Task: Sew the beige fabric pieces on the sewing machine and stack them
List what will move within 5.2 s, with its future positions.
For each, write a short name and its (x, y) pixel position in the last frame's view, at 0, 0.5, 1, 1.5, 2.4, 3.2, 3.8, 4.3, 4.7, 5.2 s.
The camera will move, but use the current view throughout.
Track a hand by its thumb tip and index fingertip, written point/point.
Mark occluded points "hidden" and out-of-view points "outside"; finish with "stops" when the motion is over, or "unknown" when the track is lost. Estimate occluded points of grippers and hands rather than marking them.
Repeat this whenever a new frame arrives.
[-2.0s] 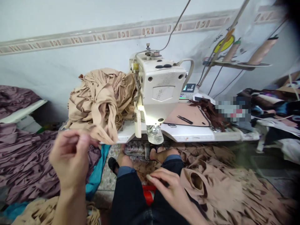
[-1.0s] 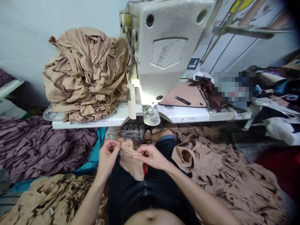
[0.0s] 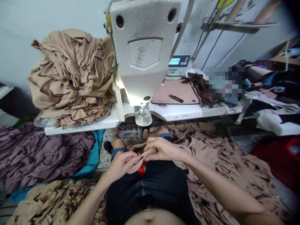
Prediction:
beige fabric piece: (140, 159) (143, 156) (140, 143) (146, 129) (131, 127) (145, 175) (144, 148) (144, 139) (145, 146) (146, 136)
left hand: (138, 158)/(139, 162) (137, 150)/(142, 146) (136, 127)/(137, 130) (139, 112)/(133, 112) (125, 115)/(123, 118) (145, 158)/(140, 165) (137, 139)/(140, 135) (135, 126)/(134, 128) (136, 134)/(138, 131) (136, 121)/(133, 124)
right hand: (146, 158)/(144, 154) (146, 147)/(149, 151) (148, 122)/(151, 128) (152, 111)/(156, 119) (138, 134)/(136, 130) (142, 168)/(149, 169) (152, 136)/(153, 144) (155, 122)/(155, 128) (155, 129)/(156, 137) (156, 118)/(156, 124)

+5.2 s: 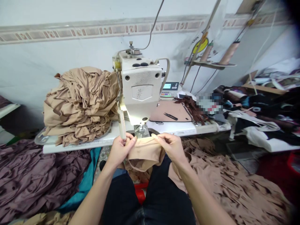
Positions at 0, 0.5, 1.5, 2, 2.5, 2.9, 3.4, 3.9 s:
beige fabric piece: (145, 153) (147, 146) (179, 162) hidden hidden hidden hidden hidden
beige fabric piece: hidden hidden hidden (85, 63) (87, 156) (129, 171) (143, 178) (142, 166)
left hand: (136, 138)/(133, 141) (138, 129)/(134, 130) (94, 86)/(91, 87) (36, 21)/(36, 35) (94, 135)/(92, 137) (126, 156)/(126, 158) (143, 179)/(141, 174) (137, 159)/(138, 155)
right hand: (154, 135)/(154, 141) (156, 130)/(156, 134) (198, 149)/(196, 150) (150, 166)/(150, 166) (126, 173)/(128, 172) (132, 167)/(133, 169) (145, 176)/(150, 179) (147, 156)/(150, 164)

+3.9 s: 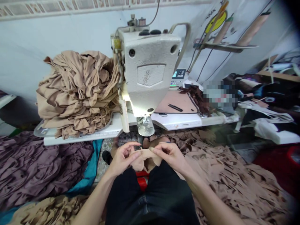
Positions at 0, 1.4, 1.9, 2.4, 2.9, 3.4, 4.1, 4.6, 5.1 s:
beige fabric piece: (146, 159) (149, 136) (143, 140) (137, 148) (152, 185) (150, 179) (147, 158) (149, 151) (152, 135)
left hand: (140, 153)/(141, 148) (143, 120)/(137, 120) (131, 131)/(128, 135) (132, 138)/(132, 143) (153, 175)/(150, 176) (151, 167)/(145, 171) (139, 146)/(143, 148) (141, 133)/(138, 138) (141, 121)/(136, 120)
right hand: (151, 149)/(154, 157) (158, 121)/(159, 128) (163, 135)/(160, 139) (145, 147)/(145, 155) (149, 182)/(161, 184) (153, 171)/(156, 178) (158, 145)/(159, 153) (159, 130)/(161, 137) (161, 120)/(162, 126)

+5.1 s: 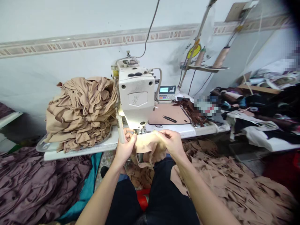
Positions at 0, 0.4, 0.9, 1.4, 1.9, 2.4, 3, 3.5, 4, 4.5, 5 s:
beige fabric piece: (148, 146) (146, 152) (154, 156) (192, 177) hidden hidden hidden hidden hidden hidden hidden
beige fabric piece: hidden hidden hidden (112, 119) (132, 178) (131, 182) (143, 179) (141, 166) (143, 156) (145, 150) (134, 158)
left hand: (138, 133)/(133, 132) (131, 135)/(130, 134) (111, 117)/(107, 113) (112, 132)/(114, 132) (122, 160)/(122, 162) (131, 173)/(132, 169) (138, 171)/(139, 168) (133, 156)/(137, 160) (137, 140)/(133, 143) (139, 132)/(133, 133) (126, 146)/(126, 148)
right hand: (155, 132)/(157, 138) (159, 148)/(164, 160) (167, 153)/(168, 164) (199, 153)/(202, 155) (137, 185)/(141, 194) (129, 180)/(134, 189) (149, 165)/(152, 172) (151, 152)/(152, 158) (152, 138)/(154, 144) (154, 132)/(155, 138) (154, 152)/(149, 157)

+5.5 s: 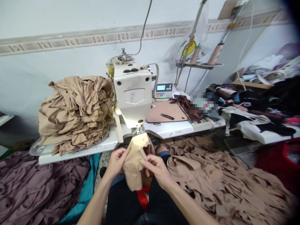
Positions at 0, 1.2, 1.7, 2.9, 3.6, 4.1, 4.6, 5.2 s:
beige fabric piece: (136, 161) (144, 170) (150, 158) (144, 152) (157, 168) hidden hidden hidden
left hand: (129, 150)/(130, 157) (134, 162)/(139, 161) (135, 146)/(136, 152) (129, 135)/(128, 135) (99, 102)/(98, 102) unknown
right hand: (142, 160)/(143, 166) (154, 157)/(154, 162) (157, 141)/(156, 143) (158, 146)/(158, 151) (168, 161)/(168, 152) unknown

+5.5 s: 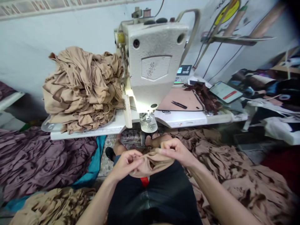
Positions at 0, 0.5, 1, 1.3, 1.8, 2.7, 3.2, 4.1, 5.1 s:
beige fabric piece: (150, 164) (142, 167) (145, 158) (147, 150) (147, 142) (143, 140) (140, 143) (154, 161) (157, 165)
left hand: (142, 158)/(142, 159) (145, 156)/(145, 152) (139, 147)/(144, 148) (140, 134)/(144, 140) (143, 123)/(138, 123) (133, 129)/(132, 133) (134, 134)/(133, 140) (148, 152)/(145, 157) (154, 169)/(148, 173)
right hand: (157, 152)/(173, 157) (151, 157)/(154, 161) (154, 146)/(155, 154) (156, 132)/(158, 140) (158, 122)/(161, 130) (165, 134)/(163, 139) (145, 143)/(144, 146) (166, 149)/(168, 157) (160, 166)/(164, 162)

